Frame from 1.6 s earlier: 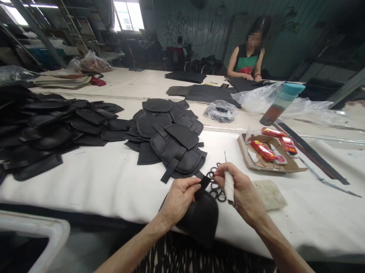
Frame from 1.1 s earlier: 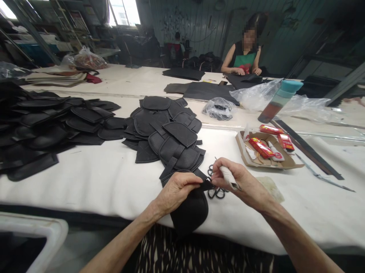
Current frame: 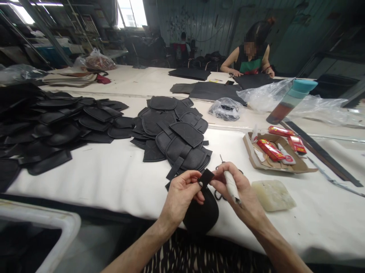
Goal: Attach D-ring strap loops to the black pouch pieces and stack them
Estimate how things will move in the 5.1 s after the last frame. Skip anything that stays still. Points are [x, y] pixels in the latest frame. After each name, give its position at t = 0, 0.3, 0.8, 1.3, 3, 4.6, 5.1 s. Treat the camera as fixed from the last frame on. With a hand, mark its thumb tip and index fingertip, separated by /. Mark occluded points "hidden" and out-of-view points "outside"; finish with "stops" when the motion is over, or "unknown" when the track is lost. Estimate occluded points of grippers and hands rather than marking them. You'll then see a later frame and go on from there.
white-handled awl: [232, 186] [225, 189] [223, 186] [204, 230] [243, 252] [210, 183] [219, 195]
black pouch piece with strap: [202, 209] [205, 208] [204, 206] [189, 189] [198, 221] [190, 171] [191, 173]
left hand: [205, 181]/[204, 177] [202, 183]/[201, 177] [201, 184]/[194, 174] [196, 185]/[197, 197] [201, 222]/[206, 219] [195, 174]/[200, 179] [196, 172]/[203, 179]
right hand: [213, 181]/[217, 179] [208, 182]/[215, 182] [209, 178]/[214, 178] [197, 211]/[193, 222] [213, 236]/[216, 244] [201, 174]/[205, 175] [209, 177]/[210, 175]

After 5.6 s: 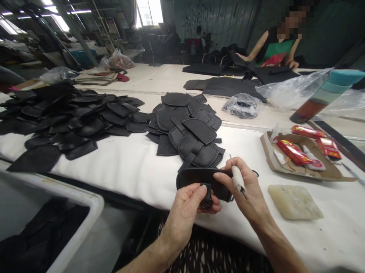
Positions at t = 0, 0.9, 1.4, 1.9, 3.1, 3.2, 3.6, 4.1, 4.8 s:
white-handled awl: [238, 179] [235, 187] [240, 202] [216, 226] [212, 225] [213, 225] [325, 237] outside outside
black pouch piece with strap: [204, 184] [203, 185] [205, 182] [205, 181] [206, 184] [206, 184] [208, 181] [204, 174] [203, 172]
left hand: [206, 184]/[216, 197] [205, 184]/[213, 196] [206, 182]/[212, 193] [206, 182]/[206, 190] [207, 183]/[205, 193] [207, 183]/[205, 193] [207, 178]/[207, 186] [207, 176]/[207, 181] [201, 176]/[207, 177]
right hand: [218, 173]/[227, 174] [216, 177]/[224, 177] [224, 185]/[232, 185] [212, 204]/[208, 207] [211, 208]/[203, 206] [211, 206]/[204, 207] [286, 220]/[283, 212] [352, 217]/[331, 220] [330, 205]/[333, 224]

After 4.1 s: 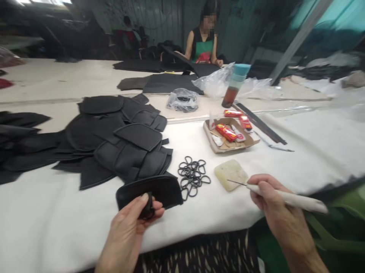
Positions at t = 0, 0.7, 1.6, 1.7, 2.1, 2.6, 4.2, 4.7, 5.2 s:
white-handled awl: [285, 198] [276, 190] [209, 205] [206, 201] [196, 200] [188, 210] hidden hidden hidden
black pouch piece with strap: [149, 193] [149, 190] [157, 197] [158, 197] [157, 197] [157, 197] [152, 197] outside [31, 135]
left hand: [153, 195]/[154, 200] [150, 195]/[156, 194] [149, 201]/[153, 203] [149, 202]/[153, 203] [147, 204]/[153, 204] [147, 203]/[154, 205] [128, 211]/[135, 215] outside [116, 188]/[124, 181]
right hand: [260, 180]/[253, 187] [250, 175]/[255, 189] [188, 198]/[188, 206] [182, 197]/[182, 202] [172, 195]/[175, 205] [161, 206]/[165, 213] unknown

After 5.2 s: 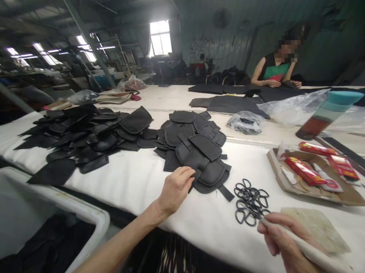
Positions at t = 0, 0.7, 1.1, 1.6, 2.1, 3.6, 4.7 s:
white-handled awl: hidden [306, 254] [306, 249] [283, 240] [269, 231] [246, 202] [252, 193]
black pouch piece with strap: [210, 176] [208, 173] [211, 178] [218, 211] [220, 215] [219, 237] [216, 234]
black D-ring: hidden hidden hidden hidden [247, 204] [230, 193] [228, 197]
left hand: [191, 176]/[196, 173] [189, 181]/[200, 183] [203, 188]/[203, 195] [210, 181]/[206, 194] [212, 190]/[212, 194] [222, 205]/[232, 210] [222, 203]/[226, 211]

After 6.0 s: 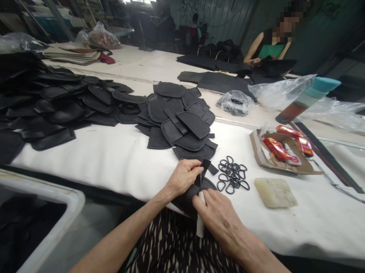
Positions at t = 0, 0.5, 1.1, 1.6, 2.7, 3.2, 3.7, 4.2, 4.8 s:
white-handled awl: [201, 212] [214, 205] [210, 177] [207, 185] [223, 184] [206, 241] [214, 210] [214, 205] [211, 203]
black pouch piece with strap: [194, 197] [195, 200] [197, 200] [198, 201] [207, 190] [198, 188] [199, 183] [197, 184] [196, 184]
left hand: [203, 168]/[200, 176] [204, 168]/[198, 176] [203, 169]/[201, 177] [200, 169]/[203, 160] [192, 169]/[197, 192] [200, 184]/[202, 191] [199, 183]/[204, 197] [206, 189]/[206, 202] [204, 186]/[207, 202]
right hand: [206, 209]/[197, 210] [222, 194]/[212, 194] [215, 166]/[209, 167] [212, 172]/[204, 176] [209, 171]/[214, 169] [204, 214]/[196, 231] [209, 193]/[211, 194] [210, 193]/[212, 197] [210, 193]/[212, 197]

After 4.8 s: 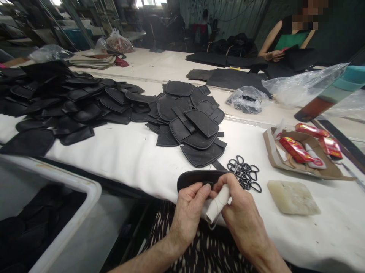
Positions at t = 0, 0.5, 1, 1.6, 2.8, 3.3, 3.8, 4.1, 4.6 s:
white-handled awl: [218, 202] [240, 184] [238, 183] [240, 186] hidden hidden outside outside [364, 225]
black pouch piece with strap: [202, 182] [205, 181] [204, 181] [204, 181] [206, 179] [203, 170] [201, 169] [200, 168] [196, 168]
left hand: [211, 185]/[214, 201] [207, 181]/[212, 190] [206, 179]/[211, 188] [206, 181]/[210, 192] [206, 176]/[207, 185] [204, 171]/[204, 177] [204, 173]/[204, 176] [201, 172]/[203, 173] [199, 174]/[199, 174]
right hand: [217, 192]/[219, 196] [219, 173]/[229, 174] [217, 175]/[228, 174] [216, 177]/[226, 174] unknown

